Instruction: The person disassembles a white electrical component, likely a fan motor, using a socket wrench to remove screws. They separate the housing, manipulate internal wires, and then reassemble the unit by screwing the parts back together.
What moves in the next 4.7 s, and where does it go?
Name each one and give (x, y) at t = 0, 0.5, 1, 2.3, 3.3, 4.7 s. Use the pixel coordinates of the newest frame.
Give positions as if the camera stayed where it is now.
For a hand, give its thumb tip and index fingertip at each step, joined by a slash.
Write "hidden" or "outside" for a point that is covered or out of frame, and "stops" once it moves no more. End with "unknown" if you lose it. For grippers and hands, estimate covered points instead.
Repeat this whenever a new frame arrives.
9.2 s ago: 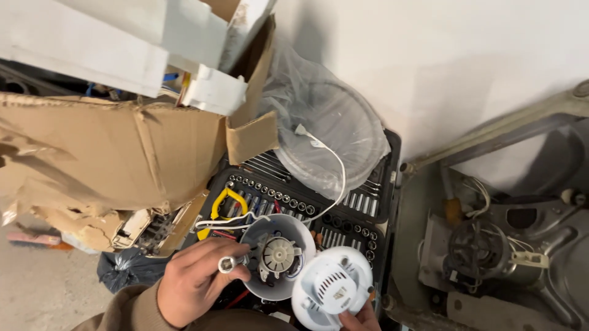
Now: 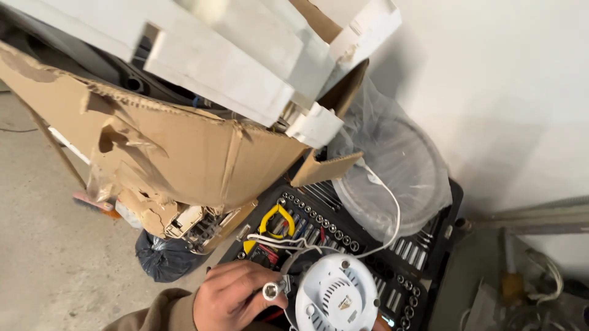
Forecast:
metal socket wrench: (275, 290) (277, 299) (287, 298) (353, 309) (340, 291) (342, 292)
white motor housing with cord: (299, 268) (299, 268) (299, 268) (299, 268) (319, 293) (321, 292)
left hand: (279, 293)/(274, 280) (280, 301)/(273, 285) (290, 305)/(282, 285) (326, 308)/(342, 297) (297, 325)/(299, 257) (303, 330)/(299, 261)

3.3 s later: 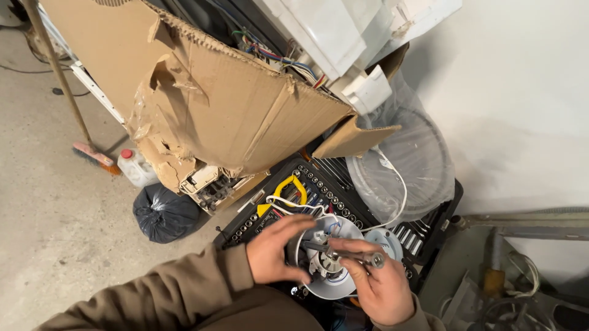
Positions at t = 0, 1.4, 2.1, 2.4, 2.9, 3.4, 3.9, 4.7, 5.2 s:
metal socket wrench: (354, 255) (354, 257) (352, 256) (353, 255) (352, 253) (345, 255) (350, 247) (350, 250) (371, 293)
white motor housing with cord: (330, 258) (332, 259) (332, 260) (333, 258) (333, 260) (329, 260) (327, 258) (327, 256) (329, 246)
left hand: (306, 284)/(315, 224) (309, 293)/(312, 229) (310, 293)/(313, 229) (309, 293)/(313, 229) (308, 294)/(313, 231) (318, 260)/(316, 240) (318, 251)/(320, 238) (316, 252)/(321, 241) (300, 295)/(306, 244)
right hand: (346, 261)/(349, 245) (349, 262)/(345, 243) (350, 262)/(345, 237) (342, 259)/(343, 246) (345, 255)/(351, 234) (339, 256)/(339, 248) (339, 249)/(343, 239) (335, 254)/(345, 243) unknown

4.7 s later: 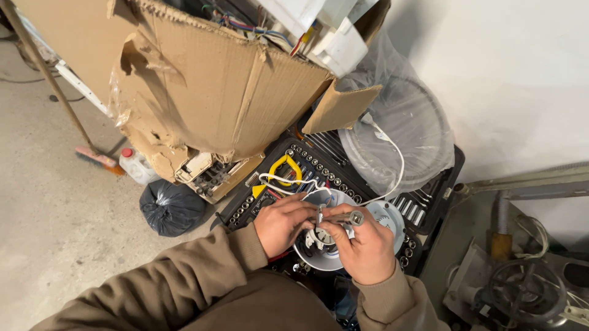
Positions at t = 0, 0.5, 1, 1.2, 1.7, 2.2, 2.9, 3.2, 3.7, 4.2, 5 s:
metal socket wrench: (340, 218) (370, 264) (385, 288) (371, 279) (363, 267) (354, 255) hidden hidden hidden hidden hidden
white motor housing with cord: (324, 234) (325, 223) (325, 223) (325, 223) (325, 223) (324, 218) (321, 215) (322, 216) (327, 224) (334, 221) (335, 218)
left hand: (310, 227)/(314, 216) (297, 268)/(298, 219) (313, 282)/(299, 240) (318, 277)/(307, 241) (320, 261)/(328, 239) (325, 250)/(334, 239) (322, 247)/(327, 239) (324, 244)/(323, 235) (316, 266)/(315, 261) (303, 293)/(303, 287) (313, 286)/(301, 288)

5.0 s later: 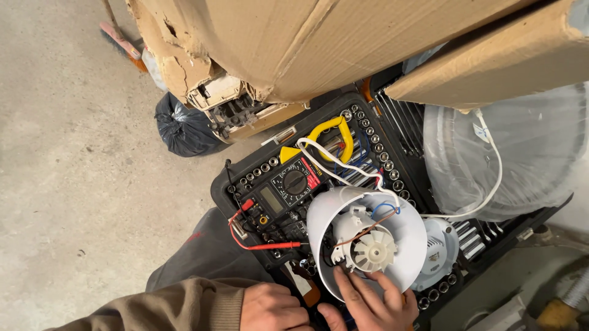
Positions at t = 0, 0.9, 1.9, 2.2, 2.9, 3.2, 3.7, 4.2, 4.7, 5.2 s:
left hand: (306, 330)/(290, 322) (331, 324)/(339, 269) (327, 325)/(354, 272) (322, 323)/(356, 275) (321, 320)/(353, 271) (332, 286)/(339, 255) (335, 284)/(336, 255) (332, 285)/(332, 257) (357, 243)/(359, 225) (352, 230)/(354, 221)
right hand: (325, 300)/(341, 271) (347, 297)/(345, 277) (359, 281)/(368, 272) (363, 280)/(367, 274) (356, 282)/(370, 278) (362, 278)/(372, 280) (362, 279)/(378, 276) (357, 290)/(362, 279) (339, 307)/(354, 278) (336, 304)/(352, 274)

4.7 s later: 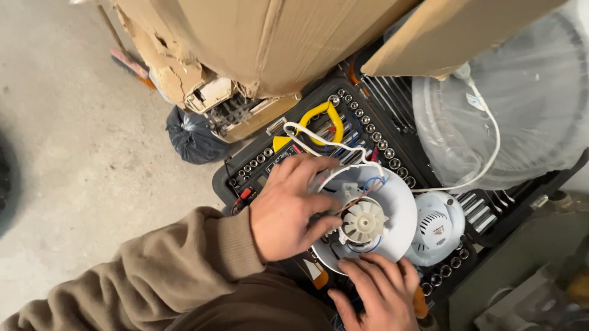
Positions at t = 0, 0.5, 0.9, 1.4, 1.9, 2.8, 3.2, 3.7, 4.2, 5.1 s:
white motor housing with cord: (363, 220) (366, 219) (366, 221) (357, 237) (347, 240) (346, 241) (343, 239) (344, 236) (346, 239) (349, 237)
left hand: (336, 226)/(336, 208) (333, 214)/(335, 205) (323, 206)/(336, 190) (324, 220)/(381, 183) (334, 177)/(350, 178) (314, 180)/(341, 181) (311, 175)/(340, 188) (313, 187)/(335, 192) (309, 251)/(327, 228) (308, 252)/(301, 236)
right hand: (333, 292)/(346, 261) (331, 289)/(343, 258) (330, 292)/(344, 260) (307, 303)/(333, 264) (296, 299)/(321, 262) (303, 305)/(324, 286) (302, 311)/(328, 287) (287, 299)/(308, 255) (288, 308)/(315, 269) (271, 310)/(319, 255)

